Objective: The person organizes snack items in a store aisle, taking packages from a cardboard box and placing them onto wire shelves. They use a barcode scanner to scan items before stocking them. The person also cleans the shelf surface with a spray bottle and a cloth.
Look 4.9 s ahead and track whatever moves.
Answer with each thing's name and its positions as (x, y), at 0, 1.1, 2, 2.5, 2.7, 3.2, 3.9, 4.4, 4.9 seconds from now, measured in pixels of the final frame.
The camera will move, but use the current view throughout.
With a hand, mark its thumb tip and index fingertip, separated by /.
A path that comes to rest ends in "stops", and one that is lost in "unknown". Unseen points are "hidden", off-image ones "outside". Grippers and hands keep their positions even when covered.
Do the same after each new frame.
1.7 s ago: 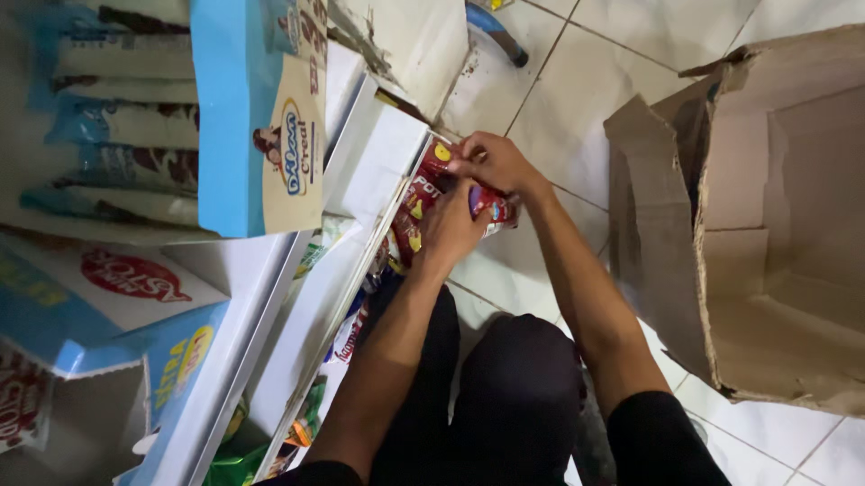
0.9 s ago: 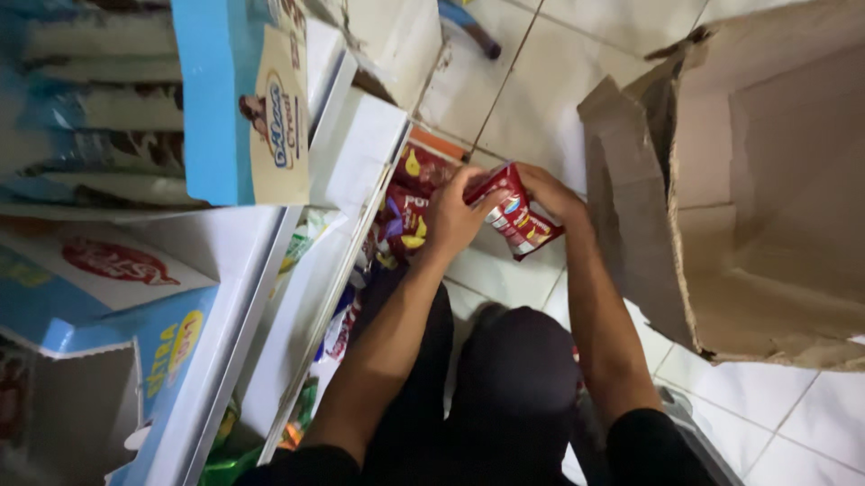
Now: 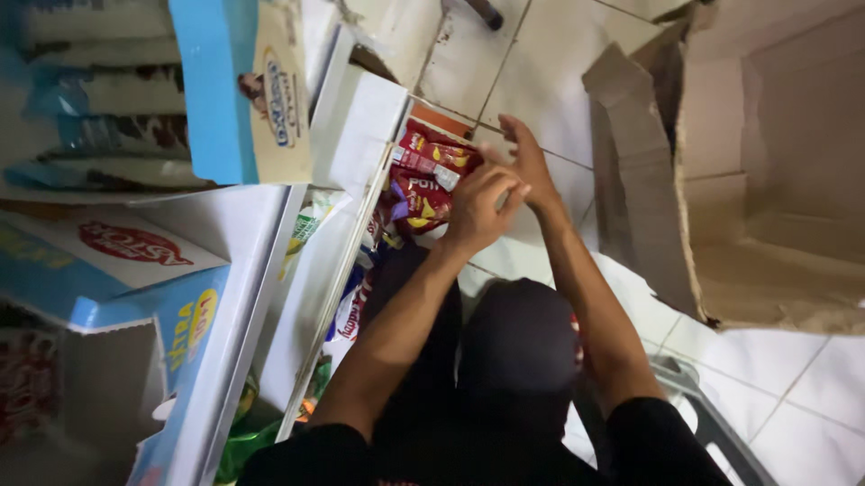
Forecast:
large empty cardboard box: (743, 169) (595, 167) outside stops
grey plastic stool: (703, 418) (703, 418) (671, 278) (664, 301) (659, 276) (640, 231) (611, 146) (699, 115) (699, 115)
cardboard box filled with snacks: hidden hidden (468, 368) (468, 368) (468, 368) (468, 368) (468, 368) (468, 368) (443, 239)
checked cloth: hidden hidden hidden hidden (378, 295) (378, 295) (378, 295) (378, 295) (496, 193)
blue spray bottle: hidden hidden hidden hidden (354, 271) (354, 271) (354, 271) (354, 271) (471, 159)
black barcode scanner: hidden hidden hidden hidden (353, 311) (353, 311) (353, 311) (353, 311) (438, 204)
red French Fries snack bag: hidden hidden hidden hidden (323, 292) (323, 292) (323, 292) (323, 292) (388, 260)
left hand: (522, 190)/(513, 191) (457, 175)/(451, 175) (525, 244)/(525, 237) (544, 244)/(538, 204) (548, 240)/(530, 202) (574, 206)/(543, 163) (571, 160)/(534, 133) (516, 219)/(504, 218) (492, 208)/(491, 202)
right hand: (484, 147)/(498, 120) (531, 255)/(544, 244) (596, 276)/(613, 270) (607, 290)/(649, 277) (614, 285)/(674, 274) (659, 250)/(734, 240) (667, 183)/(708, 166) (570, 173)/(586, 144) (561, 132)/(557, 131)

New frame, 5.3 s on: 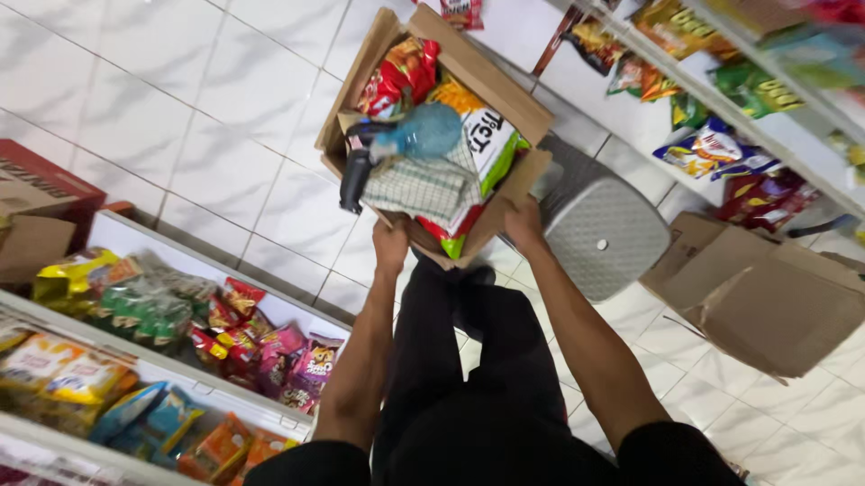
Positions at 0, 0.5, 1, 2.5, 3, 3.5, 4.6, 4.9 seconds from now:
cardboard box filled with snacks: (435, 138) (405, 305) (452, 315) (451, 239) (358, 224) (319, 228) stops
checked cloth: (422, 186) (445, 222) (466, 258) (473, 222) (416, 202) (410, 182) (522, 297) (466, 288)
blue spray bottle: (424, 134) (445, 166) (473, 220) (451, 204) (350, 200) (333, 226) stops
black barcode scanner: (358, 159) (358, 202) (389, 246) (366, 253) (278, 278) (151, 350) stops
red French Fries snack bag: (399, 77) (337, 194) (419, 231) (420, 136) (323, 138) (323, 122) (323, 122) (345, 113)
left hand: (402, 221)/(408, 217) (422, 241)/(427, 234) (432, 251)/(434, 247) (448, 219)/(450, 220) (430, 221)/(422, 219) (451, 227)/(446, 217) (408, 165)/(396, 141) (377, 151)/(359, 116)
right hand: (503, 198)/(502, 193) (551, 220)/(551, 210) (543, 252)/(545, 251) (557, 203)/(554, 199) (521, 160)/(531, 141) (458, 168)/(464, 126) (582, 198)/(584, 180) (557, 217)/(570, 192)

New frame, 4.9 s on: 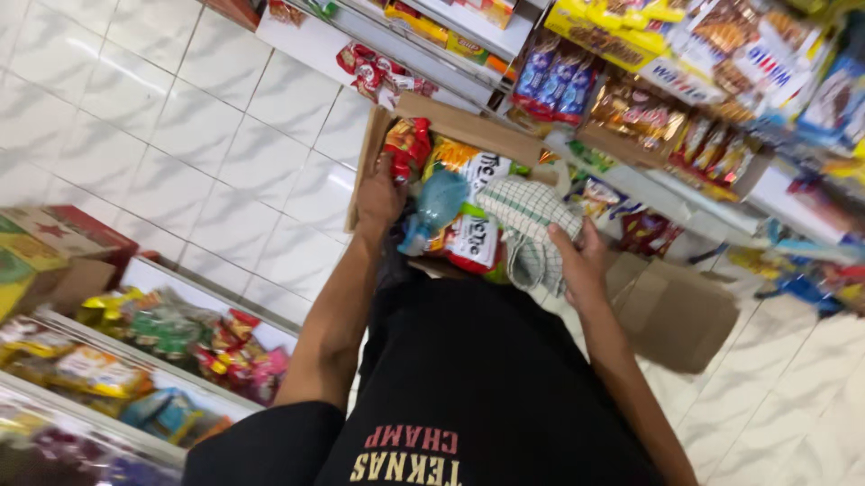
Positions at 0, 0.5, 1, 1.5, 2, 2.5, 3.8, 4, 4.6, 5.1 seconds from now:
checked cloth: (527, 227) (460, 186) (489, 199) (459, 200) (515, 207) (501, 244) (468, 140) (451, 147) stops
black barcode scanner: (395, 250) (395, 250) (395, 250) (395, 250) (395, 250) (395, 250) (395, 250) (323, 146) (337, 169) (318, 148)
red French Fries snack bag: (407, 146) (384, 130) (408, 201) (483, 141) (476, 156) (459, 187) (311, 71) (315, 68) (310, 66) (280, 33)
left hand: (407, 180)/(395, 153) (373, 161)/(379, 147) (399, 189)/(410, 199) (433, 180)/(447, 175) (450, 235)/(477, 193) (412, 189)/(409, 136) (328, 119)/(328, 92) (331, 114)/(329, 86) (331, 117)/(334, 92) (303, 105)/(309, 73)
right hand: (553, 227)/(561, 211) (457, 222)/(493, 198) (465, 214)/(522, 189) (432, 231)/(478, 197) (492, 210)/(516, 187) (477, 223)/(494, 203) (442, 192)/(472, 175) (392, 202)/(414, 197) (375, 219)/(398, 207) (355, 210)/(376, 208)

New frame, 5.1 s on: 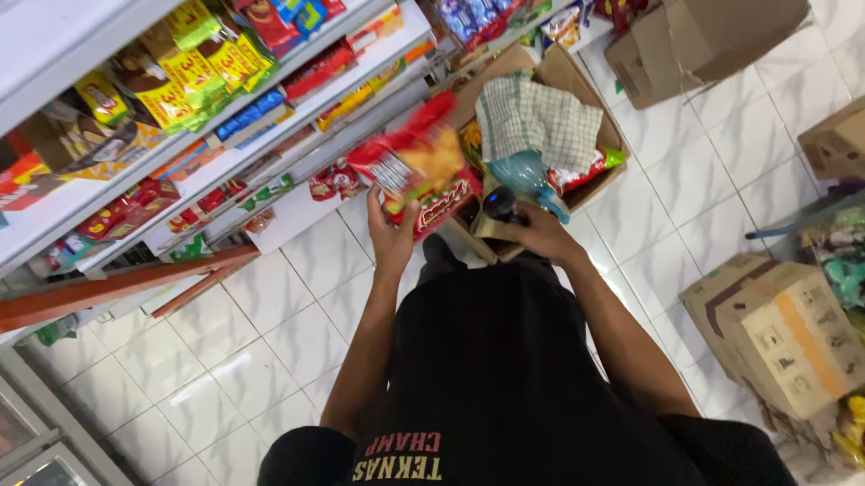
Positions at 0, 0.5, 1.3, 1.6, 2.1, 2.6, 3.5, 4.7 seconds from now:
black barcode scanner: (503, 207) (560, 135) (606, 125) (618, 132) (605, 129) (552, 192) (469, 199) (493, 175)
red French Fries snack bag: (416, 167) (462, 176) (512, 163) (501, 137) (507, 110) (444, 113) (396, 108) (424, 120)
left hand: (415, 201)/(391, 179) (438, 203)/(452, 200) (445, 187)/(482, 189) (494, 177)/(475, 155) (503, 141)/(488, 128) (469, 148)/(426, 131) (417, 155)/(378, 123) (447, 195)/(414, 148)
right hand: (503, 226)/(508, 211) (537, 157)/(544, 141) (558, 159)/(577, 125) (565, 156)/(589, 128) (544, 167)/(563, 134) (541, 214)/(542, 190) (461, 223)/(470, 202) (467, 197)/(478, 184)

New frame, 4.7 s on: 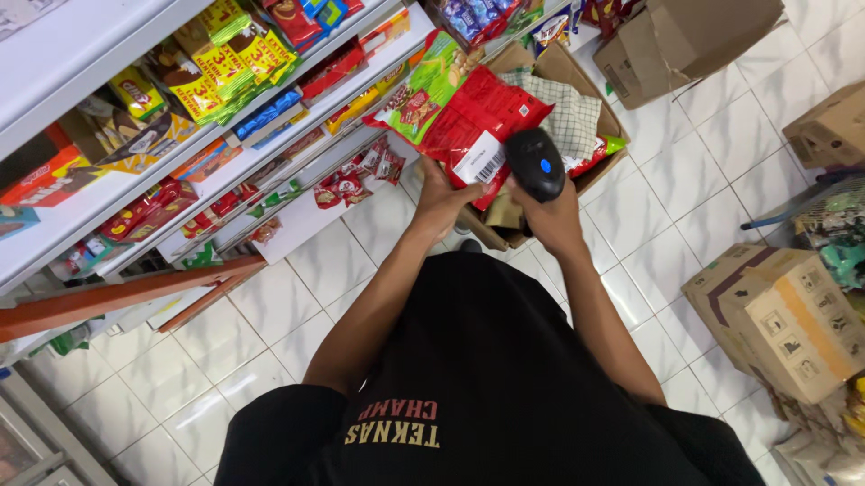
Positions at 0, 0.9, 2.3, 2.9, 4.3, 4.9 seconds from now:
black barcode scanner: (535, 163) (534, 190) (617, 95) (599, 56) hidden hidden
red French Fries snack bag: (459, 115) (461, 101) (499, 85) (475, 63) hidden hidden
left hand: (484, 188)/(448, 144) (476, 179)/(423, 119) (441, 153)/(424, 94) (426, 150)/(414, 97) unknown
right hand: (508, 186)/(517, 174) (516, 215)/(522, 189) (548, 135)/(574, 85) (542, 97)/(570, 45) unknown

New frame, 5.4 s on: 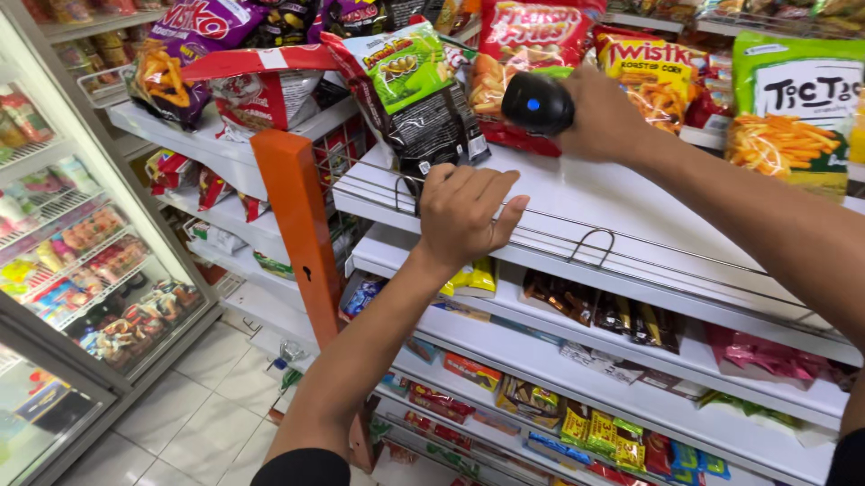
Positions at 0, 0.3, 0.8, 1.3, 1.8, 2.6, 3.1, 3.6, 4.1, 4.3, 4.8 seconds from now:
black barcode scanner: (538, 104) (510, 102) (457, 96) (451, 109) (595, 58) (586, 84) (541, 128) (608, 197) outside outside outside
red French Fries snack bag: (530, 65) (505, 77) (505, 77) (505, 77) (505, 77) (505, 77) (505, 77) hidden hidden hidden hidden
dark maroon French Fries snack bag: (416, 101) (416, 101) (413, 100) (407, 99) (477, 87) (511, 80) (527, 87) (520, 103) hidden hidden hidden
left hand: (525, 195)/(514, 177) (516, 205)/(512, 195) (466, 220)/(451, 192) (459, 179)/(436, 155) (530, 162)/(515, 139) (546, 165)/(524, 132) (523, 174)/(512, 178) (545, 203)/(549, 189) (674, 473)/(685, 470) outside outside
right hand: (551, 134)/(552, 105) (504, 148)/(507, 119) (427, 162)/(462, 89) (451, 158)/(453, 108) (555, 107)/(567, 80) (556, 120)/(576, 102) (527, 173)/(522, 147) (636, 227)/(631, 185) outside outside outside

